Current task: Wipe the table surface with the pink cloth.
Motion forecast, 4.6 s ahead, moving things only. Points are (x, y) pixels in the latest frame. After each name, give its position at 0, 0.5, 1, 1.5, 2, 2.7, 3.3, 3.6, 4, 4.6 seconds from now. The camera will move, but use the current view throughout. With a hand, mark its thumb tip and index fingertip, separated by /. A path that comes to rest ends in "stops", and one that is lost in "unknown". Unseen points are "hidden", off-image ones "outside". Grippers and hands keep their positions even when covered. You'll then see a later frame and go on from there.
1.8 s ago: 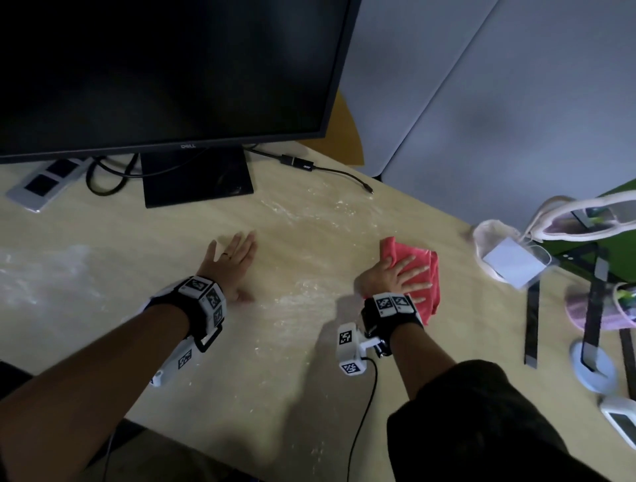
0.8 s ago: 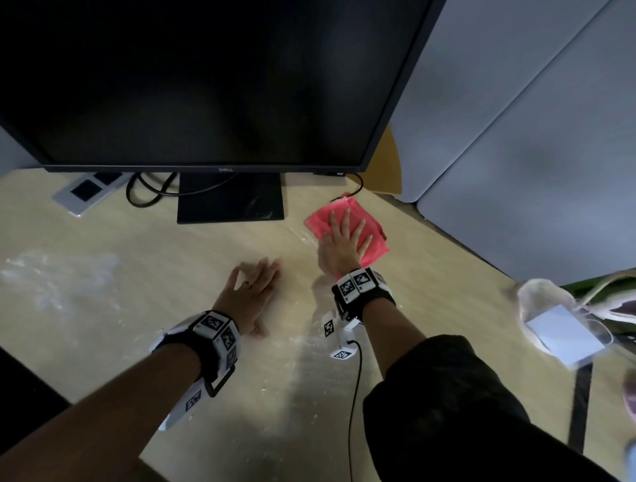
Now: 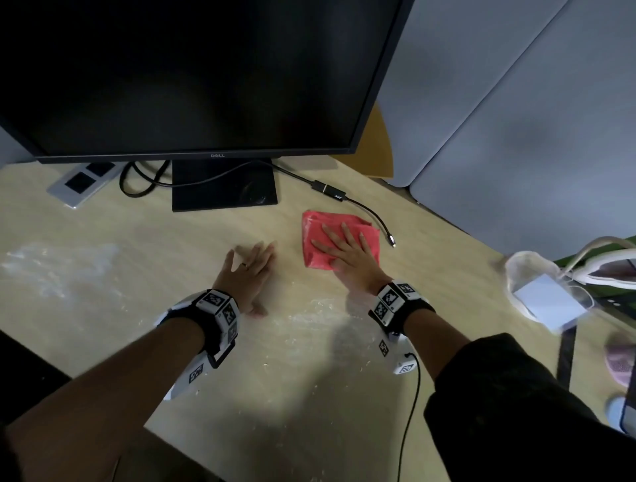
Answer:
pink cloth: (340, 241) (365, 282) (345, 324) (324, 370) (381, 417) (335, 464) (336, 399) (381, 332) (338, 278) (281, 351)
left hand: (264, 314)/(271, 253) (263, 314)/(271, 254) (259, 315)/(270, 254) (261, 319)/(271, 253) (252, 375)/(249, 308) (212, 449)/(219, 345) (219, 441)/(219, 339) stops
right hand: (330, 269)/(314, 244) (338, 300)/(345, 268) (315, 345)/(324, 308) (300, 391)/(301, 354) (384, 413)/(371, 389) (303, 437)/(346, 427) (306, 362)/(325, 358) (350, 311)/(369, 313) (311, 284)/(326, 257) (251, 380)/(254, 338)

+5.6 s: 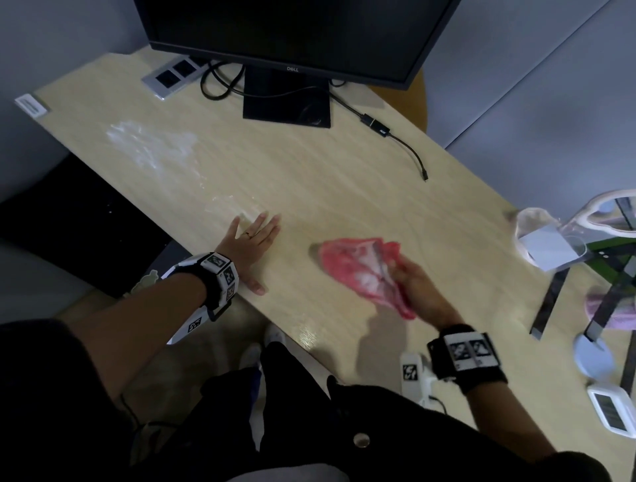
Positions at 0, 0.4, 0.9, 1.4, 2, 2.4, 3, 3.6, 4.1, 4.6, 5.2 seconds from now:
pink cloth: (366, 271) (384, 245) (318, 284) (378, 249) (293, 250) (280, 242) (232, 171) (171, 121) (163, 122) (141, 123) (140, 161)
left hand: (266, 295)/(276, 224) (266, 294)/(277, 223) (269, 294)/(272, 220) (198, 254)/(163, 185) (122, 207)/(77, 141) (121, 192)/(74, 129) (120, 192)/(74, 127) (121, 189)/(73, 127) (121, 190)/(72, 127) (121, 190)/(72, 126) (120, 195)/(75, 129)
right hand: (387, 260)/(370, 250) (363, 254)/(365, 235) (327, 276)/(318, 280) (380, 228)/(371, 226) (266, 236)/(297, 222) (249, 222)/(281, 219) (200, 147)/(228, 154) (127, 111)/(156, 114) (129, 119)/(143, 94) (112, 135)/(112, 120) (119, 183)/(99, 159)

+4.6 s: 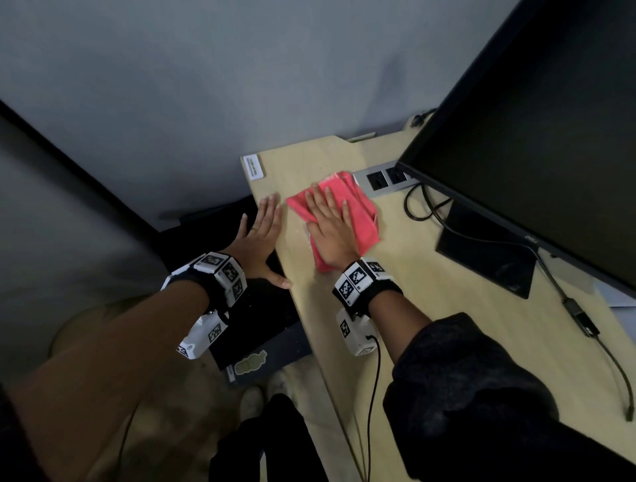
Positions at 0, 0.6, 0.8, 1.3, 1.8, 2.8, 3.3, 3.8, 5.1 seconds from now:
pink cloth: (336, 218) (327, 269) (328, 303) (428, 318) (370, 279) (373, 418) outside outside outside
left hand: (295, 292)/(280, 205) (292, 296)/(280, 208) (278, 297)/(279, 208) (292, 296)/(282, 211) (294, 299)/(290, 218) (292, 295)/(290, 220) (330, 317)/(329, 254) outside/(421, 414) outside/(421, 433)
right hand: (307, 222)/(309, 201) (297, 283)/(289, 247) (301, 320)/(284, 283) (456, 288)/(427, 287) (335, 282)/(328, 258) (346, 451)/(320, 423) outside outside outside

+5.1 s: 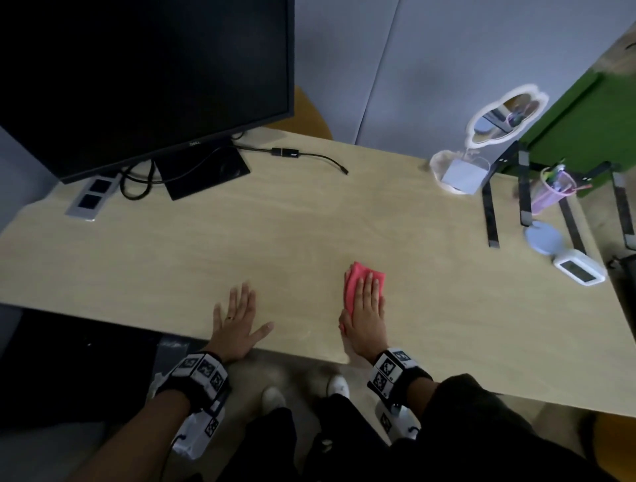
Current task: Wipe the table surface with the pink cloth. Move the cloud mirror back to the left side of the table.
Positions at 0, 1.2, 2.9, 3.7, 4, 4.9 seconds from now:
pink cloth: (364, 286) (393, 336) (392, 292) stops
white cloud-shaped mirror with tray base: (499, 125) (499, 125) (499, 125) (504, 123) (501, 132) (199, 155)
left hand: (278, 325)/(254, 291) (266, 316)/(252, 291) (450, 187)/(441, 168) (471, 150)/(478, 151) (464, 152)/(474, 157) (202, 191)/(206, 167)
right hand: (345, 313)/(360, 289) (401, 365)/(385, 333) (460, 262)/(465, 240) (453, 268)/(460, 246) (451, 267)/(458, 245) (349, 256)/(346, 231)

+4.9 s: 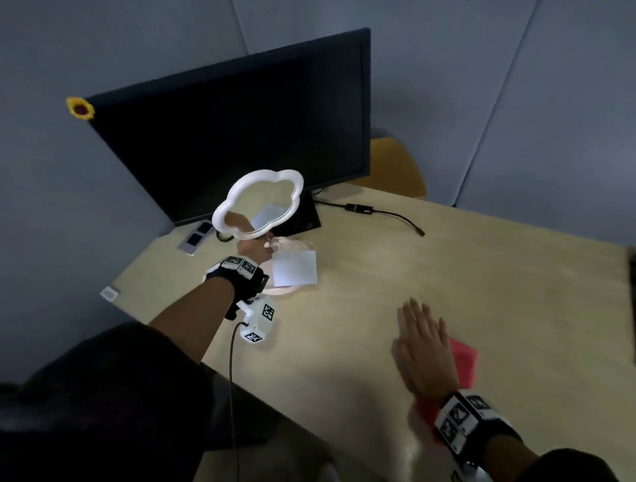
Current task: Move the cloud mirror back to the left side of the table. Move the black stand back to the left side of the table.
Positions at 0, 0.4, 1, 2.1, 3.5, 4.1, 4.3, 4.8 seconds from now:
white cloud-shaped mirror with tray base: (262, 216) (172, 243) (168, 244) hidden hidden hidden (168, 248) (168, 248)
black metal laptop stand: (632, 298) (632, 298) (632, 298) (632, 298) outside outside (543, 174) (401, 253)
left hand: (270, 243)/(271, 224) (193, 258)/(194, 261) (194, 253)/(200, 258) (594, 311)/(584, 296) outside outside (480, 236)/(488, 223) (308, 317)/(311, 296)
right hand: (402, 337)/(405, 305) (336, 359)/(350, 330) (338, 359)/(352, 330) outside outside outside outside (478, 355)/(490, 365)

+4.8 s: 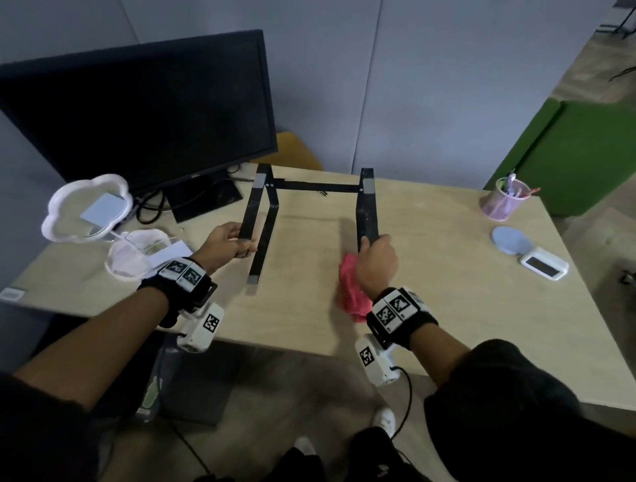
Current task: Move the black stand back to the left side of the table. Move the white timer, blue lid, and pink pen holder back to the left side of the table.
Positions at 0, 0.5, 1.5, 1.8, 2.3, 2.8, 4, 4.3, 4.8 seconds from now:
black metal laptop stand: (312, 211) (267, 233) (274, 244) stops
white digital timer: (544, 263) (544, 263) (544, 263) (544, 263) (538, 261) (536, 254) (385, 231) stops
left hand: (249, 246)/(248, 233) (201, 268)/(204, 256) (275, 242)/(278, 215) (381, 250)/(378, 219) (424, 305)/(412, 256) (424, 307)/(414, 256) (375, 234)/(379, 224) (370, 240)/(374, 231) (444, 284)/(435, 251)
right hand: (365, 237)/(374, 244) (313, 261)/(323, 267) (375, 262)/(375, 270) (458, 271)/(463, 264) (545, 266)/(559, 246) (538, 265)/(547, 258) (441, 300)/(446, 277) (439, 302)/(447, 275) (461, 286)/(462, 268)

